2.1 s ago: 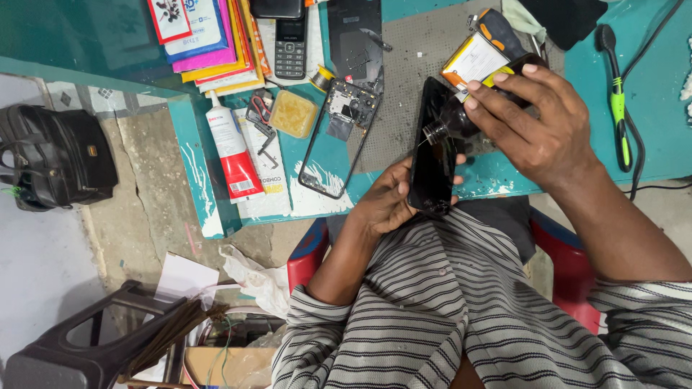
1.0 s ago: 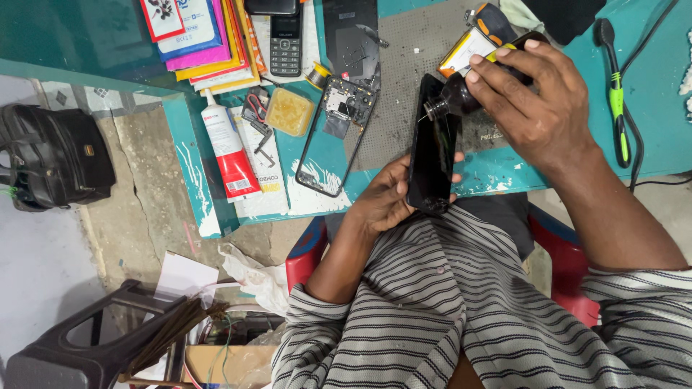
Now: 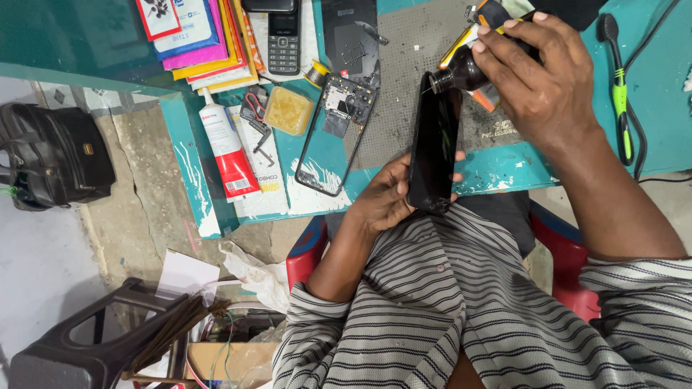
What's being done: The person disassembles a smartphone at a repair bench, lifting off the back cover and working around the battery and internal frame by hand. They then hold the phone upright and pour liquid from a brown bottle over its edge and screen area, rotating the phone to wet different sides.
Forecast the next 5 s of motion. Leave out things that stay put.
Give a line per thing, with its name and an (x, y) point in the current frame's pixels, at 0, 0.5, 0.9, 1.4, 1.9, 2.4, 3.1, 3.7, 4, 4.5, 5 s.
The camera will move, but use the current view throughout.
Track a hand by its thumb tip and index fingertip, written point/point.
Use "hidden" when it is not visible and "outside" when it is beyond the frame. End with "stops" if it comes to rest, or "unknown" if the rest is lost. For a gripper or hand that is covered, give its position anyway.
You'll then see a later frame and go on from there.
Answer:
black smartphone with cracked screen: (435, 144) (434, 143) (434, 144) (432, 142) (413, 120) (419, 124) (416, 129) (415, 130) (413, 130) (416, 132) (426, 175)
brown bottle with yellow label: (495, 54) (496, 41) (498, 36) (502, 37) (563, 40) (541, 106) (518, 108) (512, 104) (509, 99) (514, 92) (599, 81)
left hand: (404, 184)/(446, 149) (404, 184)/(445, 151) (403, 184)/(445, 149) (401, 182)/(445, 147) (446, 187)/(407, 102) (452, 153)/(412, 83) (449, 156)/(419, 88) (451, 156)/(418, 89) (452, 157)/(419, 89) (452, 163)/(419, 91) (425, 252)/(470, 148)
right hand: (487, 60)/(479, 48) (493, 45)/(484, 38) (495, 37)/(486, 32) (500, 40)/(489, 29) (517, 78)/(578, 20) (526, 114)/(547, 95) (506, 116)/(500, 120) (500, 114)/(494, 116) (499, 109)/(492, 108) (504, 104)/(521, 82) (542, 110)/(631, 56)

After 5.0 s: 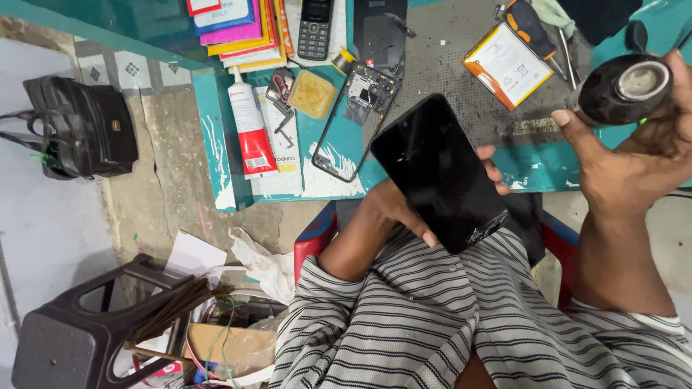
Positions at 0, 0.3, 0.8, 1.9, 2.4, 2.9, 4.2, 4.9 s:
black smartphone with cracked screen: (440, 173) (440, 180) (449, 183) (447, 179) (445, 176) (424, 120) (446, 89) (450, 87)
brown bottle with yellow label: (625, 92) (630, 92) (604, 108) (585, 91) (588, 91) (580, 95) (486, 175) (481, 171)
left hand: (432, 249)/(487, 150) (430, 254)/(487, 158) (442, 255)/(493, 162) (442, 250)/(487, 159) (441, 249)/(484, 156) (455, 175)/(436, 88) (438, 108)/(466, 90) (470, 151)/(473, 72)
right hand: (563, 119)/(660, 69) (570, 120)/(665, 72) (574, 126)/(611, 100) (574, 121)/(557, 93) (576, 117)/(559, 93) (543, 124)/(608, 68) (464, 203)/(495, 148) (462, 199)/(488, 148)

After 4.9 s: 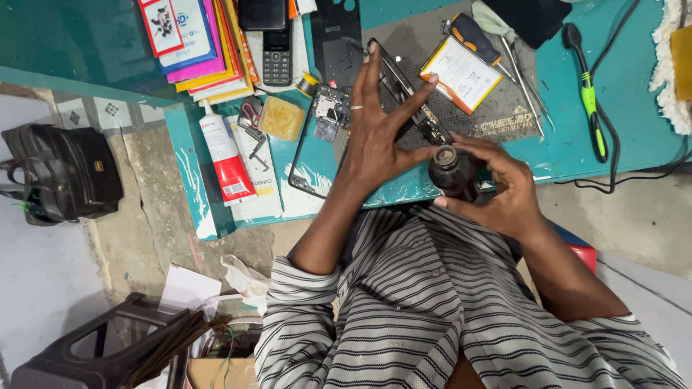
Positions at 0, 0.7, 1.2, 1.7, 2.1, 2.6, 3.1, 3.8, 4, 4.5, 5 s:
black smartphone with cracked screen: (415, 97) (403, 98) (408, 115) (409, 116) (419, 119) stops
brown bottle with yellow label: (454, 174) (456, 173) (483, 161) (503, 120) (506, 123) (496, 129) (488, 129) (491, 125) (491, 124) (489, 118) (489, 116)
left hand: (444, 156)/(433, 82) (445, 154)/(406, 71) (438, 177)/(411, 90) (439, 179)/(412, 93) (440, 184)/(413, 102) (441, 184)/(413, 101) (438, 189)/(409, 100) (437, 190)/(407, 83) (437, 190)/(407, 81) (440, 193)/(402, 72) (439, 194)/(398, 71)
right hand: (441, 202)/(458, 151) (447, 207)/(464, 150) (467, 191)/(488, 137) (505, 131)/(485, 124) (515, 138)/(492, 124) (497, 139)/(476, 132) (486, 137)/(468, 133) (490, 133)/(472, 131) (486, 133)/(469, 130) (486, 127)/(469, 124) (487, 126)/(468, 121)

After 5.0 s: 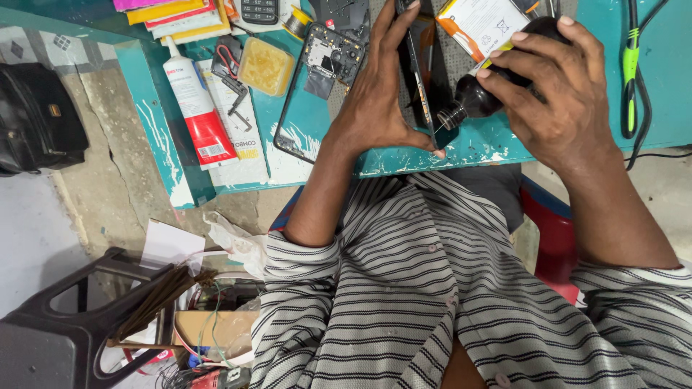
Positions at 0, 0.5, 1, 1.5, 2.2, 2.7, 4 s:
brown bottle with yellow label: (505, 73) (504, 70) (504, 68) (504, 70) (508, 66) (509, 63) (505, 56)

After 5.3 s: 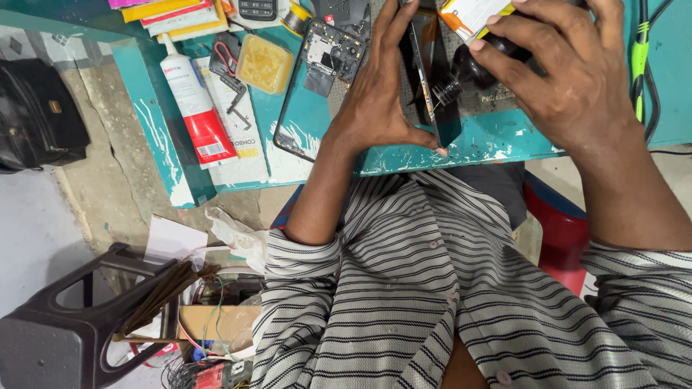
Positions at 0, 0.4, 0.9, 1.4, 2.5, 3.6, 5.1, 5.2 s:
black smartphone with cracked screen: (429, 67) (428, 68) (428, 69) (428, 71) (427, 75) (427, 78) (420, 84) (419, 83)
brown bottle with yellow label: (507, 40) (508, 35) (505, 30) (493, 26) (479, 19) (464, 12) outside outside
left hand: (443, 156)/(405, 6) (443, 157)/(405, 6) (443, 158)/(402, 8) (443, 160)/(401, 9) (439, 162)/(402, 13) (438, 164)/(397, 12) (428, 159)/(378, 10) (428, 159)/(378, 11)
right hand: (507, 69)/(485, 54) (511, 66)/(492, 53) (515, 59)/(494, 46) (509, 63)/(489, 39) (499, 32)/(481, 18) outside outside outside

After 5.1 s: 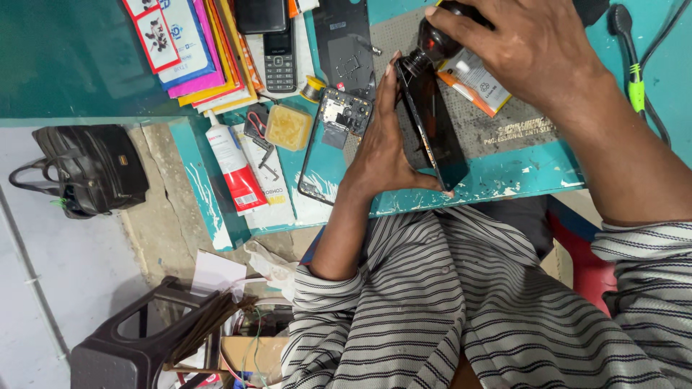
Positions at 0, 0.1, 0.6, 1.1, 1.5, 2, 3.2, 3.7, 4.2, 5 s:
black smartphone with cracked screen: (430, 125) (430, 125) (429, 124) (426, 124) (423, 123) (422, 124) (419, 121) (428, 114) (437, 105) (403, 123)
brown bottle with yellow label: (454, 26) (454, 25) (452, 21) (447, 17) (438, 11) (435, 12) (440, 5) outside outside outside
left hand: (446, 192)/(385, 68) (446, 192)/(385, 69) (444, 192)/(382, 69) (439, 192)/(377, 68) (438, 195)/(374, 71) (437, 195)/(373, 70) (436, 192)/(371, 64) (451, 186)/(390, 50) (462, 170)/(401, 36) (328, 151)/(416, 74)
right hand: (472, 35)/(455, 20) (472, 33)/(454, 19) (468, 27)/(453, 15) (466, 26)/(443, 9) (460, 15)/outside (459, 15)/outside (460, 14)/outside unknown

